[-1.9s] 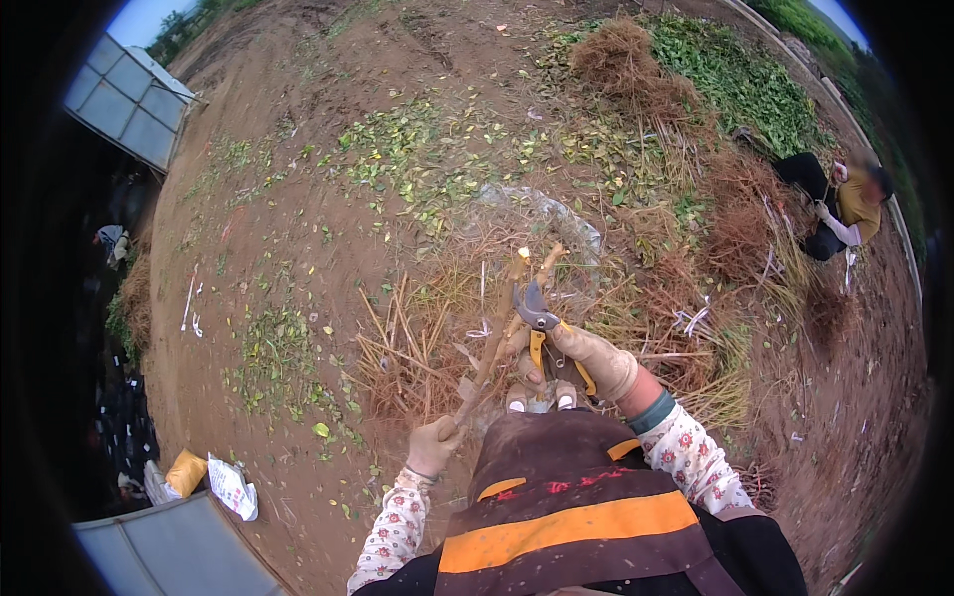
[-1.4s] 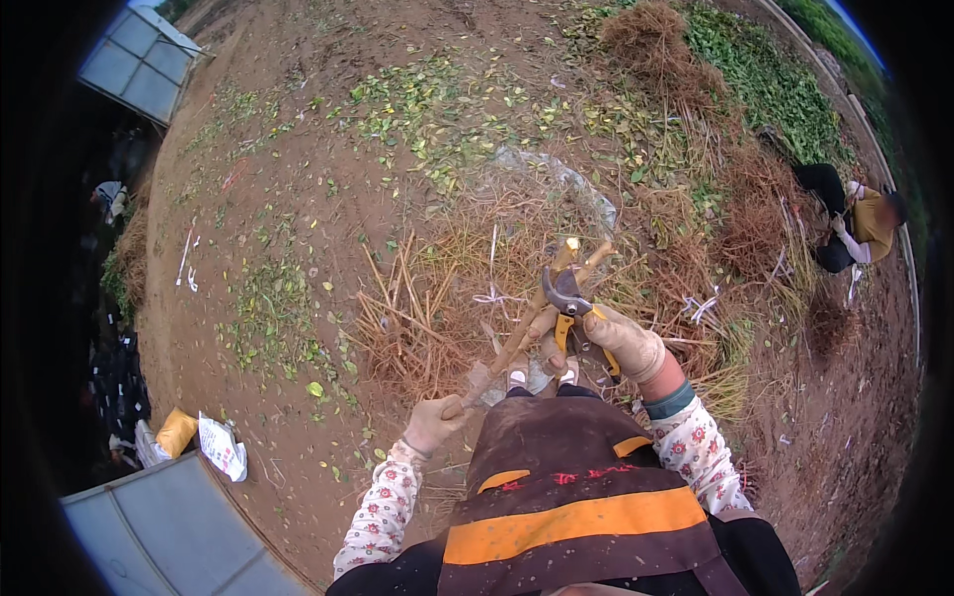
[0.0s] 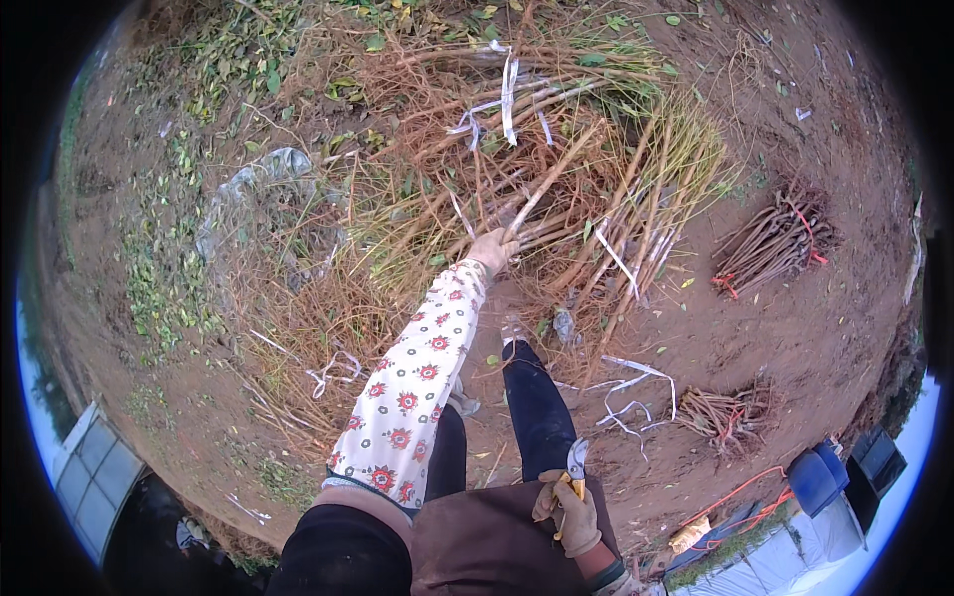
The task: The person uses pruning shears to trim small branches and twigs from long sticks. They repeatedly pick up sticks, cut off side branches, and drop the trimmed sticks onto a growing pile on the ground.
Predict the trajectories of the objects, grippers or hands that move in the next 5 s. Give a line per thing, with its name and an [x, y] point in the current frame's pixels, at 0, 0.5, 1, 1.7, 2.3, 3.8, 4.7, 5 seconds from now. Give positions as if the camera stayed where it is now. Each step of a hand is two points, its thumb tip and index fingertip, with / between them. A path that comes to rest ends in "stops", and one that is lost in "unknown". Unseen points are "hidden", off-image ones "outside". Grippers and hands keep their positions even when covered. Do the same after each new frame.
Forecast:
yellow-handled pruning shears: [577, 480] [494, 407] [397, 474] outside outside outside outside outside
single long sapling stick: [528, 207] [299, 320] [177, 544] outside outside outside outside outside
left hand: [533, 252]/[525, 241] [272, 280]/[284, 284] [201, 483]/[210, 488] [196, 587]/[202, 590] outside outside outside outside
right hand: [564, 486]/[550, 480] [480, 419]/[486, 409] [386, 484]/[402, 487] outside outside outside outside outside

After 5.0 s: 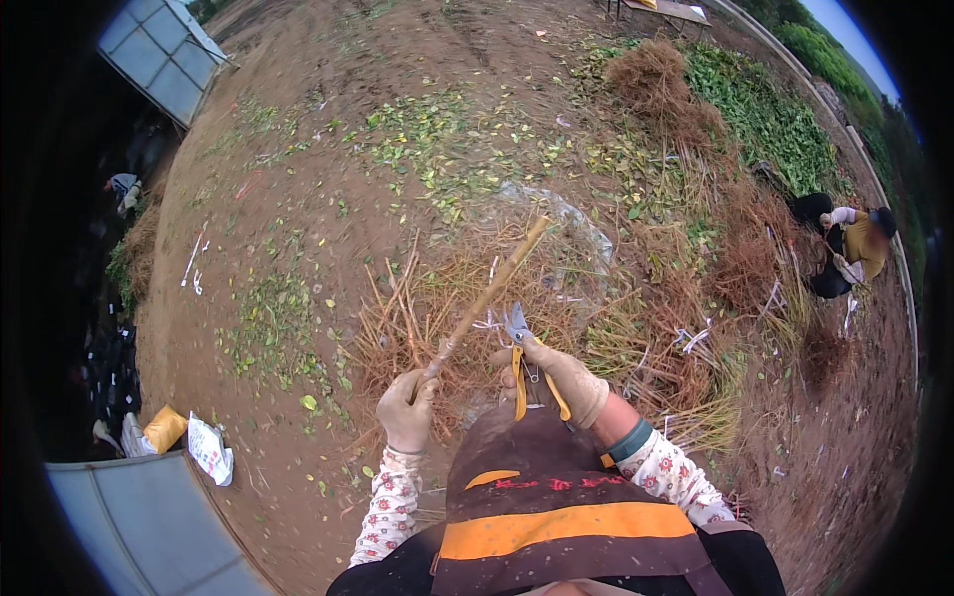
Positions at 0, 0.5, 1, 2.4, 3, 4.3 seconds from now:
yellow-handled pruning shears: [522, 343] [537, 316] [550, 314] [626, 454] [623, 446] [658, 465]
single long sapling stick: [462, 328] [468, 335] [473, 344] hidden hidden hidden
bunch of rooted saplings: hidden hidden hidden [701, 351] [694, 352] [773, 297]
left hand: [434, 381]/[423, 373] [444, 395]/[441, 399] [441, 393]/[430, 389] [677, 348]/[682, 341] [680, 348]/[678, 341] [750, 319]/[749, 316]
right hand: [527, 337]/[498, 359] [539, 307]/[512, 330] [563, 304]/[525, 329] [630, 450]/[618, 441] [627, 444]/[614, 436] [663, 459]/[656, 456]

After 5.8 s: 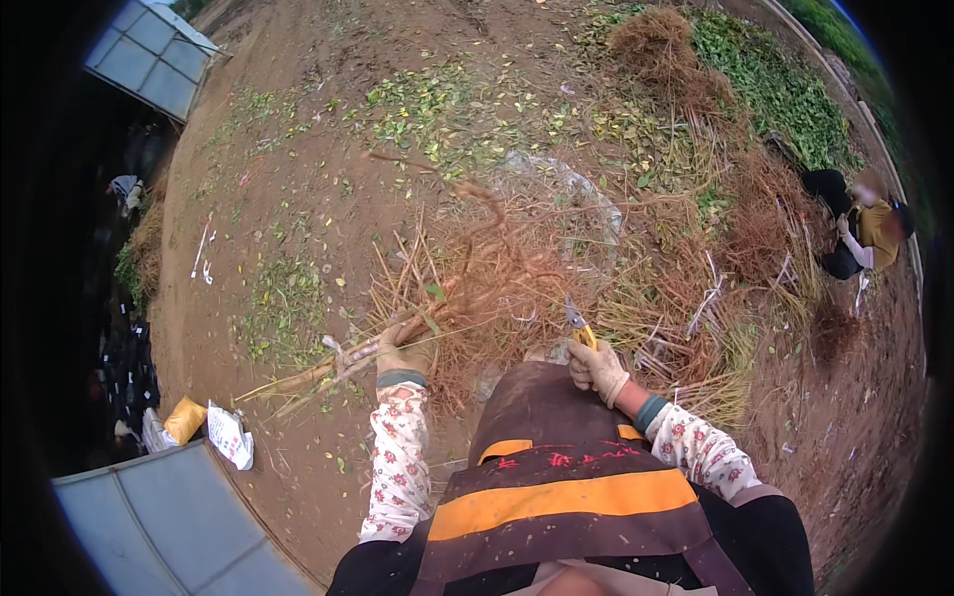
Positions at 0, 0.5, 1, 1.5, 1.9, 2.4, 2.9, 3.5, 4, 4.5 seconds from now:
yellow-handled pruning shears: [581, 329] [567, 292] [610, 309] [593, 305] [619, 352] [578, 341] [581, 336] [562, 357] [578, 225] [606, 265]
bunch of rooted saplings: [405, 328] [427, 331] [424, 335] [432, 347] [420, 340] [428, 336] [440, 338] [441, 273] [493, 252] [498, 262]
left hand: [393, 324]/[400, 311] [410, 326]/[419, 315] [419, 326]/[425, 316] [444, 337]/[450, 328] [450, 333]/[455, 329] [466, 326]/[471, 324] [465, 328]/[470, 327] [469, 281]/[468, 273] [487, 307]/[483, 290] [486, 324]/[478, 305]
right hand: [569, 342]/[566, 353] [558, 306]/[560, 275] [598, 321]/[600, 311] [585, 318]/[588, 320] [613, 358]/[616, 347] [583, 348]/[588, 333] [587, 340]/[590, 325] [560, 364]/[561, 345] [591, 224]/[551, 242] [619, 264]/[576, 283]

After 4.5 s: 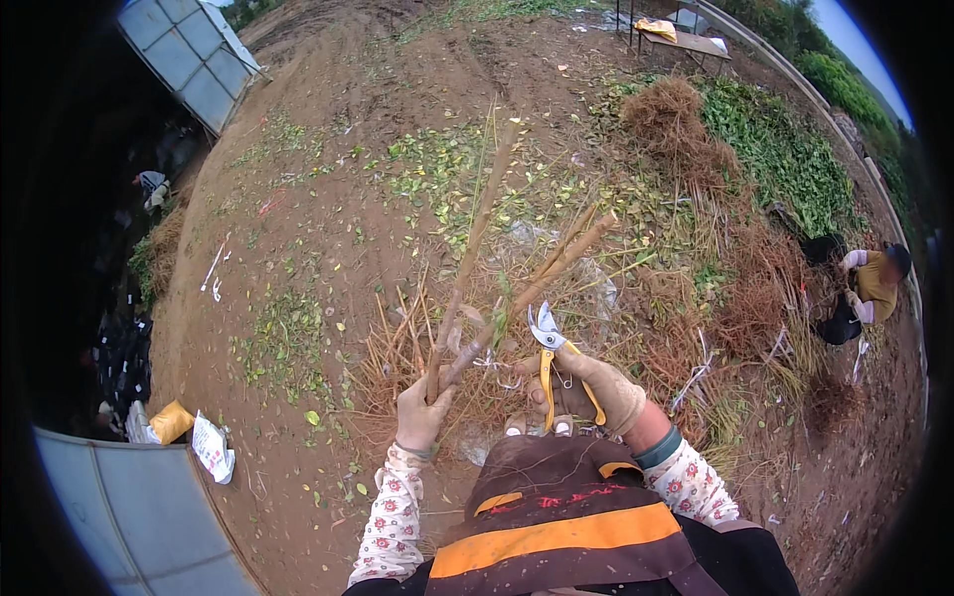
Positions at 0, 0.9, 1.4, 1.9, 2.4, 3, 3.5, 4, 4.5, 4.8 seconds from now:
yellow-handled pruning shears: [553, 347] [550, 375] [537, 373] [532, 376] [542, 389] [539, 379] [561, 372] [551, 369] [566, 365] [566, 369]
bunch of rooted saplings: [465, 335] [462, 329] [471, 344] [485, 366] [495, 376] [485, 373] [466, 369] stops
left hand: [452, 389]/[447, 370] [443, 376]/[442, 369] [456, 391]/[452, 384] [461, 406]/[470, 411] [472, 417]/[484, 428] [463, 415]/[478, 418] [457, 405]/[460, 400] [461, 403]/[453, 396] [461, 407]/[453, 400] [458, 412]/[451, 403]
right hand: [562, 348]/[527, 361] [559, 375]/[534, 400] [545, 373]/[516, 394] [547, 372]/[509, 396] [558, 389]/[520, 413] [545, 381]/[525, 410] [559, 374]/[539, 395] [560, 360]/[530, 383] [573, 362]/[546, 386] [576, 364]/[549, 391]

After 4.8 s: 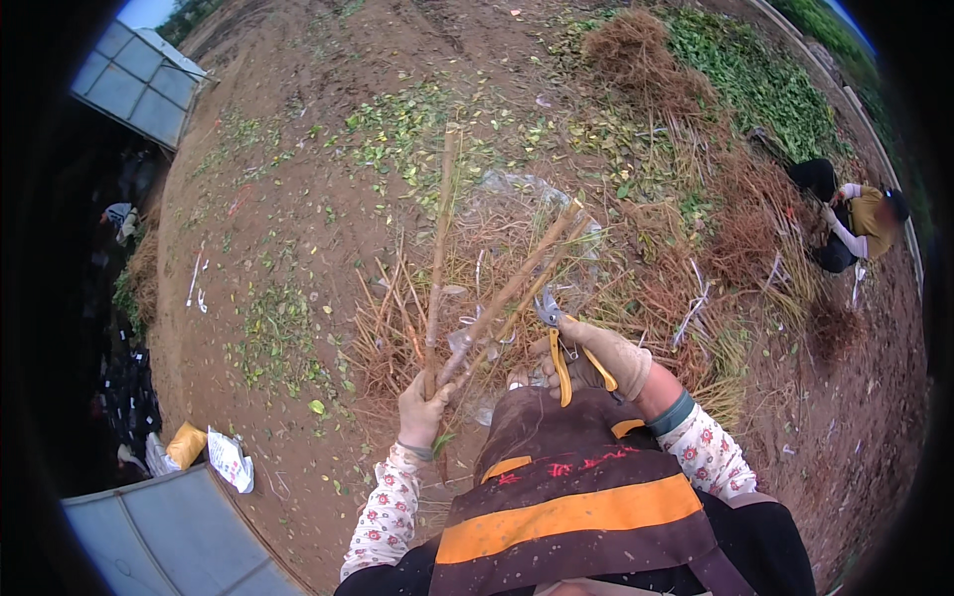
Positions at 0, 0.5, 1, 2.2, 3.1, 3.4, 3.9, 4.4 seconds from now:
yellow-handled pruning shears: [555, 326] [574, 324] [528, 356] [599, 284] [520, 338] [548, 316] [576, 309] [558, 297]
bunch of rooted saplings: [459, 337] [449, 342] [451, 354] [457, 354] [459, 357] [457, 346] [454, 355] [473, 365]
left hand: [450, 384]/[442, 375] [444, 392]/[433, 382] [447, 401]/[433, 392] [453, 398]/[441, 389] [453, 406]/[438, 393] [440, 408]/[426, 397] [450, 411]/[440, 401] [453, 425]/[464, 416]
right hand: [565, 320]/[541, 352] [583, 325]/[557, 350] [542, 352]/[520, 384] [594, 292]/[574, 297] [529, 331]/[513, 358] [552, 305]/[528, 333] [581, 303]/[556, 325] [576, 289]/[540, 319]

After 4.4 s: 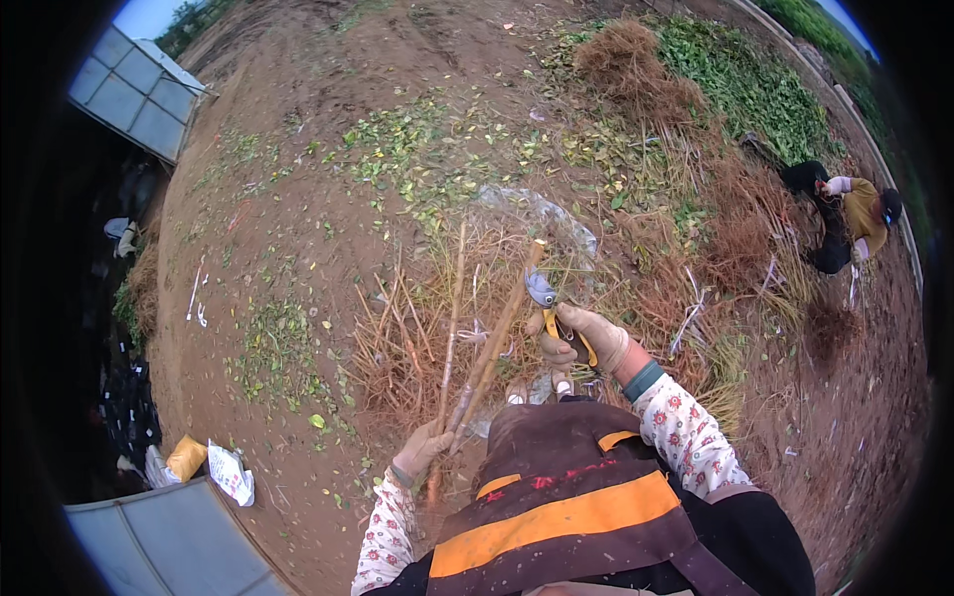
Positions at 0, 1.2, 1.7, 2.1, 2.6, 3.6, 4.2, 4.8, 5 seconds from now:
yellow-handled pruning shears: [549, 307] [476, 375] [490, 332] [455, 327] [483, 314] [497, 342] [496, 327] [479, 330] [496, 321]
bunch of rooted saplings: [470, 375] [440, 380] [410, 389] [420, 393] [464, 421] [433, 404] [435, 382] [422, 374] [423, 374]
left hand: [451, 434]/[461, 426] [431, 432]/[451, 432] [420, 458]/[437, 454] [432, 472]/[453, 463] [449, 474]/[465, 471] [427, 441]/[412, 427] [422, 433]/[407, 422] [395, 426]/[384, 417] [396, 424]/[382, 414]
right hand: [567, 299]/[532, 328] [486, 368]/[467, 404] [476, 347]/[492, 328] [476, 334]/[467, 311] [505, 318]/[497, 298] [505, 331]/[486, 362] [501, 312]/[475, 343] [489, 312]/[458, 350] [498, 307]/[467, 336]

